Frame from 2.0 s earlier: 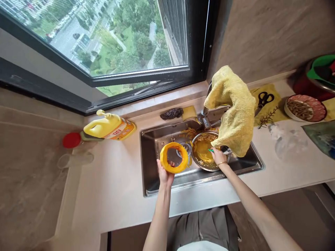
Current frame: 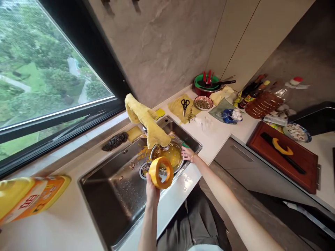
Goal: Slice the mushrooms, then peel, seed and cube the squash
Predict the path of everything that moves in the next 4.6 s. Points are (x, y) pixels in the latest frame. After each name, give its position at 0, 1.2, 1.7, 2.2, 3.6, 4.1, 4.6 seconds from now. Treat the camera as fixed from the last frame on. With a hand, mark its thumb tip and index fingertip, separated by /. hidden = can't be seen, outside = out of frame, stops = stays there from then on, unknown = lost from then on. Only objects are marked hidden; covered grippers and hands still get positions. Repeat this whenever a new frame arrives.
peeled orange squash ring: hidden (195, 145) (188, 148) (184, 148) (189, 150) (187, 150) (167, 148)
right hand: (182, 146)/(181, 150) (203, 143)/(201, 140) (192, 144)/(193, 144) (190, 145)/(190, 145) (192, 147)/(193, 146) (189, 148)/(190, 147) (163, 148)/(167, 148)

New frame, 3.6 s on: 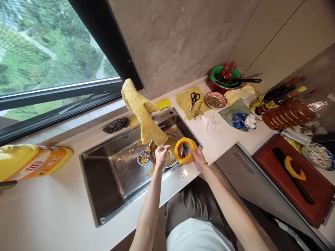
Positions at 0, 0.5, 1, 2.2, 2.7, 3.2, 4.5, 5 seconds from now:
peeled orange squash ring: (185, 151) (184, 150) (163, 144) (183, 140) (186, 142) (181, 141) (263, 143) (269, 149)
black kitchen knife: (294, 176) (294, 176) (294, 176) (294, 176) (294, 176) (294, 176) hidden outside
left hand: (169, 146)/(168, 147) (171, 144)/(174, 143) (157, 143)/(157, 143) (170, 147)/(171, 149) unknown
right hand: (189, 149)/(191, 148) (186, 149)/(188, 147) (160, 142)/(164, 143) (185, 143)/(188, 141) (192, 144)/(192, 141) (185, 152)/(184, 142) unknown

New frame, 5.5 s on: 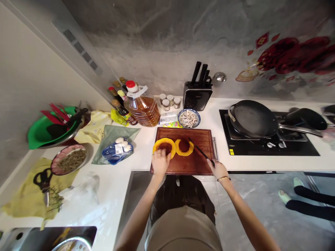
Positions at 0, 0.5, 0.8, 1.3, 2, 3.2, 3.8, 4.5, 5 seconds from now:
C-shaped squash slice: (184, 149) (185, 149) (184, 150) (185, 149) (185, 149) (185, 151) (185, 154) stops
left hand: (171, 155)/(167, 152) (185, 158)/(190, 153) (184, 159)/(189, 153) (184, 158)/(188, 154) (189, 156)/(192, 152) (188, 157)/(189, 154) (192, 158)/(191, 155) (189, 159)/(189, 156) (186, 161)/(188, 157)
right hand: (208, 160)/(210, 163) (212, 164)/(214, 163) (208, 160)/(210, 162) (212, 168)/(214, 168) (212, 167)/(214, 169) (213, 168)/(215, 170) (209, 162)/(210, 165) (204, 163)/(207, 167) (210, 165)/(212, 169)

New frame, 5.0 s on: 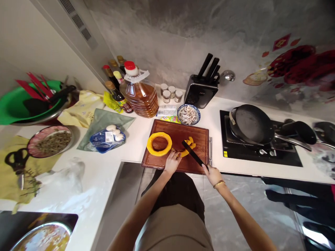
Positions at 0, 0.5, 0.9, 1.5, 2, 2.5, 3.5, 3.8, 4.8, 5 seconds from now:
peeled orange squash ring: (159, 144) (159, 144) (159, 144) (159, 144) (159, 144) (159, 144) (161, 147) (168, 146) (167, 146) (163, 147)
black kitchen knife: (195, 155) (190, 157) (193, 154) (190, 152) (189, 157) (195, 151) (179, 155) (179, 154) (163, 140) (166, 139)
C-shaped squash slice: (181, 153) (179, 153) (180, 152) (180, 152) (179, 153) (185, 147) (193, 142) stops
left hand: (180, 158)/(182, 154) (179, 157)/(182, 155) (181, 156)/(181, 152) (180, 155)/(181, 154) (178, 157)/(180, 155) (182, 151)/(185, 150) (162, 159)/(165, 155) (163, 159)/(166, 157) (158, 150)/(155, 147) (156, 150)/(153, 147)
right hand: (203, 165)/(204, 169) (196, 165)/(198, 168) (200, 164)/(202, 168) (196, 161)/(197, 166) (196, 166)/(199, 169) (200, 163)/(200, 168) (185, 162)/(190, 165) (188, 163)/(190, 164) (168, 146)/(172, 150) (173, 144)/(176, 149)

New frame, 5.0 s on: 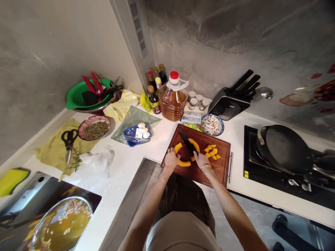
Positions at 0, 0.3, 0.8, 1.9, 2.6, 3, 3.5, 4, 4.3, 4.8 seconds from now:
black kitchen knife: (188, 144) (200, 147) hidden (203, 158) (193, 162) (193, 160) (196, 156) (197, 157) (201, 155) (192, 159)
left hand: (177, 154)/(175, 150) (180, 151)/(179, 146) (178, 154)/(176, 152) (181, 155)/(177, 151) (181, 157)/(176, 155) (181, 157)/(177, 154) (185, 156)/(181, 154) (184, 156)/(179, 153) (183, 153)/(182, 153) (182, 156)/(177, 151)
right hand: (194, 152)/(196, 157) (204, 157)/(204, 162) unknown

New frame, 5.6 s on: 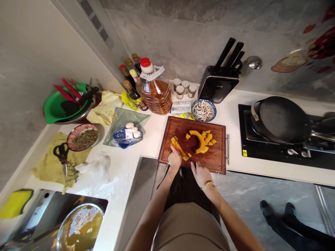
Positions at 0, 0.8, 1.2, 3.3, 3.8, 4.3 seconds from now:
peeled orange squash ring: (180, 149) (180, 149) (182, 153) (179, 151) (177, 152) (177, 155)
black kitchen knife: (186, 153) (200, 152) (200, 153) (187, 150) (183, 147) (181, 148)
left hand: (177, 149)/(172, 145) (178, 149)/(174, 147) (177, 150)/(177, 145) (178, 152)/(173, 150) (178, 152)/(173, 151) (178, 154)/(175, 154)
right hand: (192, 164)/(195, 166) (207, 168)/(207, 172) (207, 170)/(207, 173) (195, 160)/(198, 163) (189, 156)/(192, 156) (189, 157)/(192, 157)

